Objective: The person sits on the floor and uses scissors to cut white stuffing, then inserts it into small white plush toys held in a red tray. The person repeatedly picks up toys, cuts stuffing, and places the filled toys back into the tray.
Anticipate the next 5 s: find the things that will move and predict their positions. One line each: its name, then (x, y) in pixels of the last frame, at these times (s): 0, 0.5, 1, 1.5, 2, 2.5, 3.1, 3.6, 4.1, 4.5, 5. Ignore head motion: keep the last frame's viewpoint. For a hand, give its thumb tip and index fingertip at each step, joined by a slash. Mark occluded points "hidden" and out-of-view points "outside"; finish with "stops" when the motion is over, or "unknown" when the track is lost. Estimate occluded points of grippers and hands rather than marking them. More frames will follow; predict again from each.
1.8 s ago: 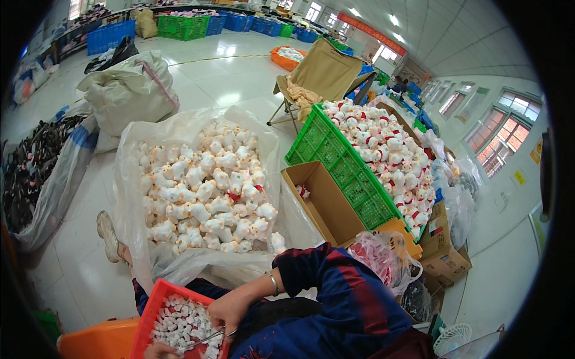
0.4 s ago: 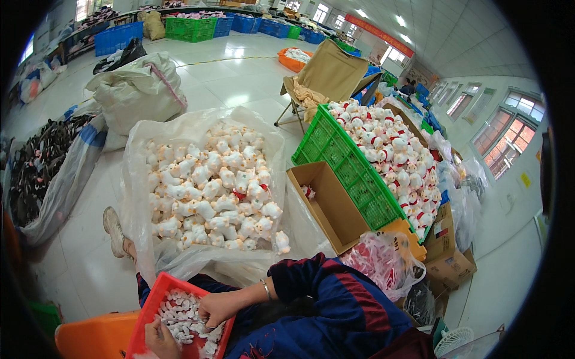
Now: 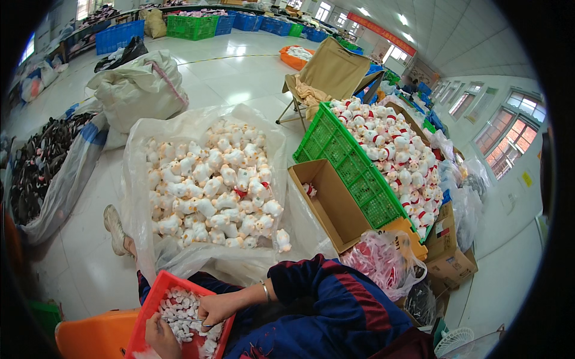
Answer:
red plastic tray: (180, 321) (180, 321) (180, 321) (180, 321) (180, 321) (180, 321) (180, 321) (180, 321) (182, 334) (182, 338) (178, 339)
metal scissor-like forceps: (196, 321) (203, 326) (206, 326) (207, 334) (204, 330) (186, 320) (189, 323) (188, 324) (204, 313) (200, 307) (180, 315)
small white plush piece: hidden hidden hidden (177, 347) (171, 343) (155, 328) (156, 332) (157, 330) hidden hidden hidden
left hand: (164, 321)/(159, 316) (177, 334)/(175, 330) (172, 336)/(172, 333) (181, 347)/(181, 344) (177, 342)/(178, 341) (156, 329)/(157, 330) (161, 335)/(158, 331) (161, 333)/(160, 329) (156, 336)/(156, 333) outside outside
right hand: (203, 332)/(217, 323) (218, 334)/(227, 323) (224, 333)/(231, 322) (229, 335)/(232, 324) (224, 330)/(222, 321) (210, 328)/(208, 318) (211, 330)/(208, 322) (213, 331)/(210, 322) (225, 327)/(213, 317) (216, 320)/(216, 313) (204, 316)/(194, 309)

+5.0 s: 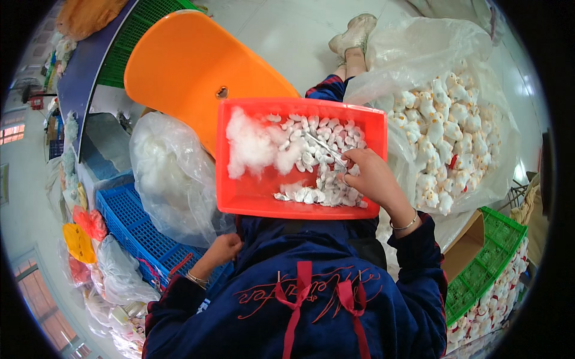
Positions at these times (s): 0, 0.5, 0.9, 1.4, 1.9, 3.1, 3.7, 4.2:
metal scissor-like forceps: (329, 150) (319, 160) (321, 155) (322, 155) (325, 165) (296, 168) hidden hidden
red and silver snack wrapper: hidden hidden hidden hidden hidden (208, 223) (316, 193) (319, 209)
left hand: (242, 247)/(239, 252) (250, 227)/(250, 219) (249, 244)/(247, 251) (237, 222)/(234, 210) (255, 224)/(256, 213) (211, 221)/(208, 219) (295, 199)/(314, 192) (303, 215)/(314, 204)
right hand: (342, 180)/(345, 165) (328, 184)/(332, 171) (329, 184)/(336, 175) (329, 183)/(333, 170) (326, 188)/(331, 177) (303, 188)/(317, 176) (345, 207)/(317, 207) (331, 220)/(327, 222)

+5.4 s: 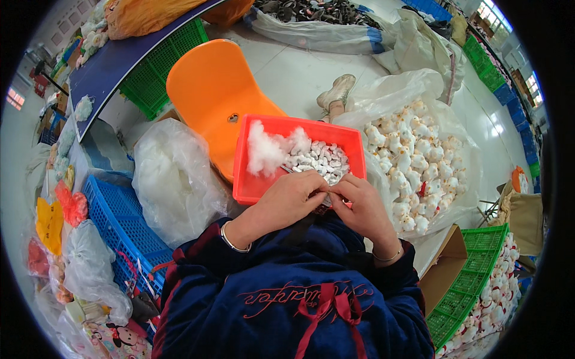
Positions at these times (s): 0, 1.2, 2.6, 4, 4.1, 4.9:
red and silver snack wrapper: (325, 194) (329, 184) (307, 197) (363, 182) (364, 159) (127, 93)
pale yellow snack bar: hidden (337, 180) (353, 206) (365, 343) (365, 343) hidden
left hand: (323, 196)/(321, 192) (311, 193)/(311, 191) (277, 193)/(273, 196) (332, 157)/(336, 162) (328, 126)/(337, 134) (170, 145)/(164, 144)
right hand: (331, 197)/(334, 195) (364, 171)/(357, 173) (376, 211)/(374, 197) (421, 216)/(435, 204) (419, 188)/(427, 177) (399, 163)/(395, 159)

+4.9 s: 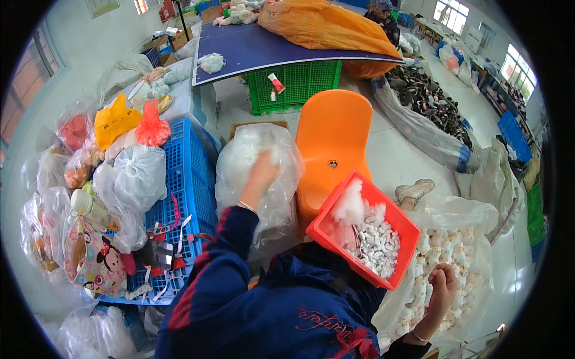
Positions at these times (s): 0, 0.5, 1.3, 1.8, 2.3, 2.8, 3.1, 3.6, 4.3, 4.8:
red plastic tray: (363, 230) (367, 233) (370, 233) (378, 231) (377, 232) (376, 232) (376, 232) (373, 232) (367, 231) (367, 228)
metal scissor-like forceps: (356, 237) (356, 237) (358, 245) (409, 257) (415, 256) (415, 257) (414, 257) (408, 260) (400, 242) (383, 230)
small white plush piece: hidden hidden hidden hidden hidden hidden hidden (371, 221) (358, 213) (352, 191)
tuft of white stuffing: hidden hidden hidden hidden hidden hidden hidden hidden (384, 208) (372, 204)
left hand: (283, 151)/(276, 146) (343, 185)/(344, 183) (363, 225)/(361, 223) (364, 230)/(361, 230) (369, 242)/(367, 239) (375, 222)/(376, 219) (368, 247)/(369, 245) (370, 221)/(368, 221) (357, 209)/(358, 213) (347, 185)/(353, 190)
right hand: (439, 268)/(438, 265) (395, 284)/(398, 282) (361, 264)/(364, 259) (394, 271)/(394, 266) (400, 265)/(398, 262) (400, 266)/(398, 263) (399, 265)/(397, 263) (392, 270)/(393, 265) (388, 265)/(401, 250) (378, 254)/(382, 244)

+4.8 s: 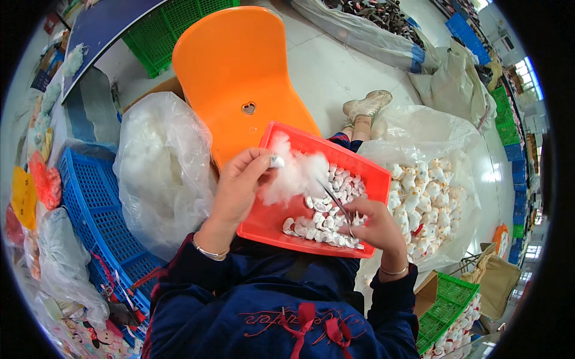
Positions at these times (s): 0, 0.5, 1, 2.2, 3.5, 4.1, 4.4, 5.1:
metal scissor-like forceps: (338, 204) (344, 221) (361, 224) (400, 257) (386, 238) (384, 257) (386, 241) (372, 237)
small white plush piece: (276, 162) (294, 148) (318, 166) (350, 227) (372, 211) (375, 239) (363, 211) (353, 213)
tuft of white stuffing: (313, 169) (298, 197) (320, 201) (370, 230) (361, 225) (363, 257) (364, 237) (363, 234)
left hand: (265, 156)/(277, 159) (281, 147)/(296, 157) (302, 161)/(318, 164) (338, 233)/(354, 224) (358, 219)/(359, 213) (363, 241)/(368, 230) (355, 222)/(355, 221) (349, 215)/(350, 212)
right hand: (339, 232)/(342, 214) (343, 257)/(351, 227) (361, 253)/(369, 234) (390, 284)/(404, 268) (382, 262)/(392, 246) (376, 281)/(384, 261) (385, 274)/(397, 253) (377, 260)/(382, 243)

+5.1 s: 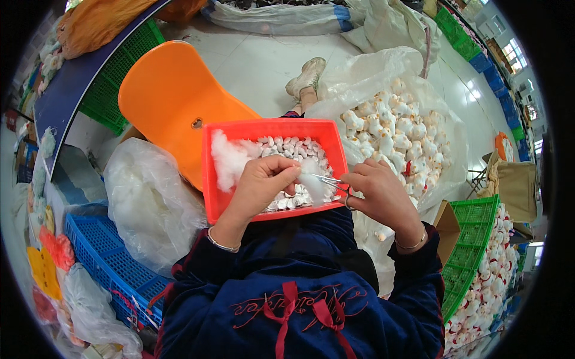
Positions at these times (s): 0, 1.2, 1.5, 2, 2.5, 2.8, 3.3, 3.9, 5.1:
metal scissor-like forceps: (332, 183) (324, 180) (325, 186) (324, 182) (321, 190) (321, 180) (320, 189) (325, 192) (325, 192)
small white plush piece: (299, 168) (281, 171) (285, 172) (279, 179) (289, 181) (277, 174) (287, 180) (290, 182) (292, 186)
tuft of white stuffing: (314, 181) (297, 185) (298, 179) (297, 182) (300, 190) (293, 184) (300, 186) (301, 194) (304, 200)
left hand: (295, 171)/(297, 169) (282, 175)/(283, 177) (284, 176)/(287, 177) (285, 184)/(286, 178) (286, 183)/(288, 180) (280, 177)/(282, 178) (284, 180)/(286, 177) (288, 184)/(290, 180) (287, 186)/(291, 182)

